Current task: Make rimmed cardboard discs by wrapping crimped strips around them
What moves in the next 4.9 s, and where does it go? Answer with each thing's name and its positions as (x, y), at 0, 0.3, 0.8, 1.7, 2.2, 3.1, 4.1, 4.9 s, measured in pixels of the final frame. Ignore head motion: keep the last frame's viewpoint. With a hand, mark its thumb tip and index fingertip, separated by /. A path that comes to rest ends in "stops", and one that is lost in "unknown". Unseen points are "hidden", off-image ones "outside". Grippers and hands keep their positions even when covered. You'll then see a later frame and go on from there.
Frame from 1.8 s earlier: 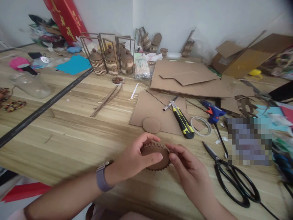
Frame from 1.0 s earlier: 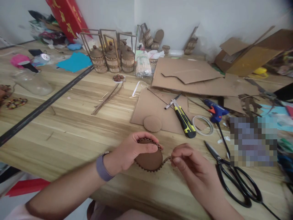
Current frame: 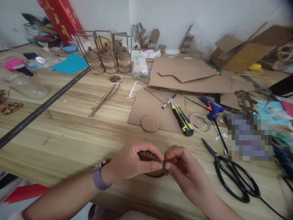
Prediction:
cardboard disc with crimped rim: (152, 164) (153, 165) (150, 166) (148, 169) (153, 155) (153, 150) (156, 149) (156, 152)
left hand: (163, 167)/(163, 162) (164, 168)/(164, 164) (164, 158)/(161, 151) (163, 160)/(157, 154) (154, 146)/(155, 136) (148, 151)/(154, 130) (161, 159)/(155, 132) (161, 159)/(157, 136)
right hand: (165, 161)/(167, 165) (163, 161)/(166, 168) (168, 160)/(164, 164) (166, 165)/(161, 168) (164, 155)/(161, 157) (162, 167)/(162, 137) (170, 160)/(168, 157) (169, 165)/(166, 164)

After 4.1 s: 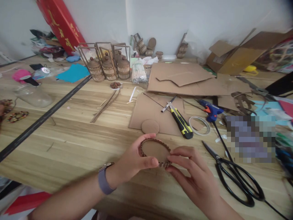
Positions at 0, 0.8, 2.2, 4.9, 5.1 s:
cardboard disc with crimped rim: (156, 152) (156, 156) (165, 166) (131, 121) (131, 121)
long flat cardboard strip: (108, 105) (108, 105) (108, 105) (157, 167) (157, 161)
left hand: (160, 161)/(155, 136) (160, 162)/(157, 140) (177, 207)/(159, 142) (146, 156)/(147, 160) (144, 158)/(146, 161)
right hand: (170, 164)/(168, 160) (169, 168)/(166, 167) (170, 193)/(168, 145) (162, 169)/(153, 165) (161, 158)/(159, 160)

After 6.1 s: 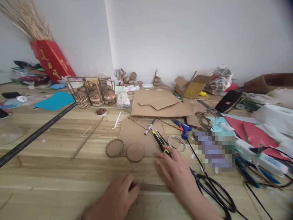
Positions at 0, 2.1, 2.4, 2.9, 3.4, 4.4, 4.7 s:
long flat cardboard strip: (156, 188) hidden (156, 188) (165, 189) (158, 189) (140, 189) (140, 189)
roll of thin white tape: (177, 144) (177, 144) (177, 144) (179, 142) (159, 154) (142, 171) (142, 170)
right hand: (160, 162)/(156, 157) (155, 165)/(151, 164) (159, 168)/(156, 167) (182, 150)/(180, 151) (162, 165)/(160, 165) (149, 181)/(147, 183) (148, 182)/(146, 183)

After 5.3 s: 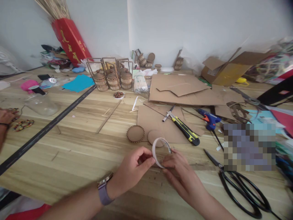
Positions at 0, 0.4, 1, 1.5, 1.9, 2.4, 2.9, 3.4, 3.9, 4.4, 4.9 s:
long flat cardboard strip: (159, 168) (159, 168) (159, 168) (159, 168) (171, 166) (149, 162) (146, 161) stops
roll of thin white tape: (162, 153) (163, 153) (164, 153) (175, 153) (212, 175) (174, 185) (169, 181) (170, 177) stops
left hand: (154, 158)/(154, 160) (153, 161)/(151, 164) (152, 160)/(150, 166) (157, 182)/(164, 180) (146, 162)/(149, 163) (137, 162)/(142, 162) stops
right hand: (166, 168)/(163, 170) (167, 167)/(161, 170) (167, 167)/(161, 170) (180, 163)/(171, 163) (202, 158)/(200, 159) (155, 166)/(159, 171) (152, 163)/(155, 168) stops

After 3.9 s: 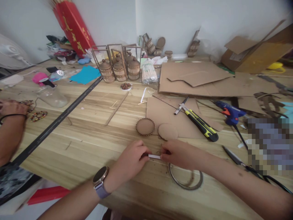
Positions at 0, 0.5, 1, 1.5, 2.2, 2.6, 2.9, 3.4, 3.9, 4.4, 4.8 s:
long flat cardboard strip: (156, 155) (156, 155) (155, 155) (156, 155) (156, 155) (157, 155) (158, 155) (159, 156) (163, 158) (165, 158) (175, 158)
roll of thin white tape: (185, 174) (185, 173) (185, 174) (184, 174) (185, 174) (184, 174) (185, 174) (185, 174) (187, 175) (196, 181) (210, 181)
left hand: (147, 157)/(150, 157) (148, 157)/(151, 157) (147, 155)/(151, 157) (148, 155)/(151, 158) (148, 156)/(149, 160) (151, 163)/(152, 163) (151, 168)/(155, 165) (151, 167)/(157, 160) (152, 165)/(157, 160) (153, 166)/(158, 162) (153, 166)/(160, 159)
right hand: (163, 157)/(165, 162) (164, 157)/(166, 163) (163, 157)/(165, 164) (163, 157)/(165, 163) (164, 158)/(166, 164) (164, 157)/(166, 164) (164, 157)/(166, 163) (163, 156)/(168, 163) (167, 156)/(174, 164) (172, 159)/(175, 169) (183, 162)/(191, 167)

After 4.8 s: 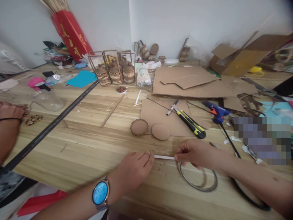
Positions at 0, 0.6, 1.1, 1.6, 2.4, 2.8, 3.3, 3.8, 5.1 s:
long flat cardboard strip: (167, 156) (168, 156) (167, 156) (164, 156) (167, 157) (174, 158) (178, 159) (178, 159) (173, 157)
roll of thin white tape: (198, 175) (200, 176) (200, 176) (199, 176) (189, 175) (202, 172) (232, 182) (232, 184) (222, 180)
left hand: (146, 164)/(154, 157) (145, 164)/(153, 158) (145, 164)/(153, 158) (145, 162)/(147, 160) (160, 168)/(163, 163) (160, 167)/(164, 161) (157, 167)/(163, 161) (157, 167)/(164, 161) (157, 166)/(161, 162)
right hand: (174, 159)/(182, 163) (176, 157)/(185, 162) (177, 157)/(184, 163) (176, 157)/(179, 162) (169, 152)/(175, 164) (180, 157)/(189, 165) (201, 161)/(212, 168) (201, 160)/(210, 166) (194, 157)/(198, 162)

